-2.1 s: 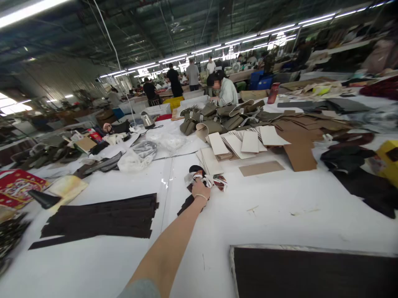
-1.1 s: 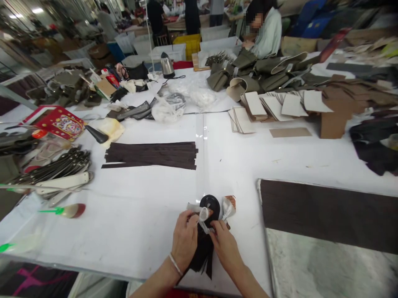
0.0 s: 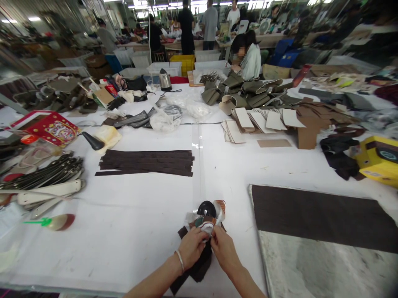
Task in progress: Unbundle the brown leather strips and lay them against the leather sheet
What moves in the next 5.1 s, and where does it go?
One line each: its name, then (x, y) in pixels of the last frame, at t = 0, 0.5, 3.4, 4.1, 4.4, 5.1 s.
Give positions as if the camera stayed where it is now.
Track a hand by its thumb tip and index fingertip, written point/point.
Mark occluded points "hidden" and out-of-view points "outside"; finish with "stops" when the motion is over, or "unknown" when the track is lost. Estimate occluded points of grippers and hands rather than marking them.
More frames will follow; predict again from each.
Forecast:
bundle of short dark leather strips: (200, 244) (200, 248) (189, 249) (196, 232) stops
patterned brown and white tie strap: (207, 223) (210, 227) (192, 232) (195, 213) stops
left hand: (203, 242)/(209, 243) (204, 239)/(212, 235) unknown
right hand: (216, 238)/(211, 237) (218, 239)/(216, 240) (256, 274)/(252, 254) (203, 209)/(201, 201) stops

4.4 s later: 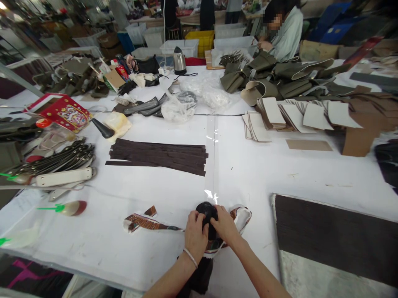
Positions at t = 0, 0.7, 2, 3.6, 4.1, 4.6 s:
bundle of short dark leather strips: (206, 240) (208, 240) (208, 250) (200, 236) (169, 245) (169, 247)
bunch of long brown leather strips: hidden hidden (206, 206) (267, 118) (257, 134) (250, 145)
left hand: (205, 225)/(207, 219) (208, 223)/(210, 218) (200, 223)/(203, 215) (194, 227)/(197, 218) (156, 221)/(157, 216) (159, 221)/(158, 216)
right hand: (215, 218)/(213, 207) (216, 219)/(213, 208) (214, 209)/(212, 203) (292, 101)/(286, 90) unknown

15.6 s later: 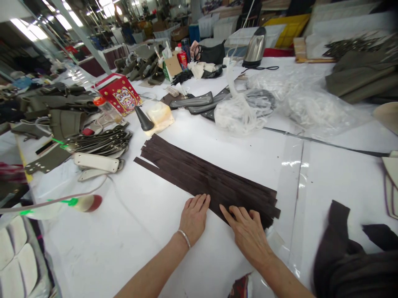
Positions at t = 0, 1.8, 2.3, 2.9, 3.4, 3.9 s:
bunch of long brown leather strips: (354, 265) (354, 265) (354, 265) (350, 291) (352, 293) outside

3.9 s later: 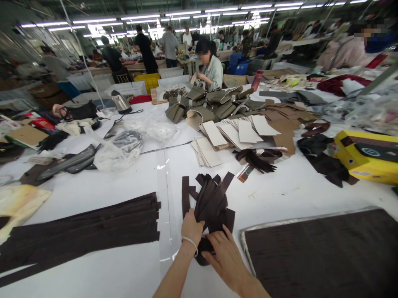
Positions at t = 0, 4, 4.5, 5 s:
bunch of long brown leather strips: (211, 211) outside outside (205, 282)
left hand: (201, 221)/(199, 216) outside outside (124, 279)/(123, 259)

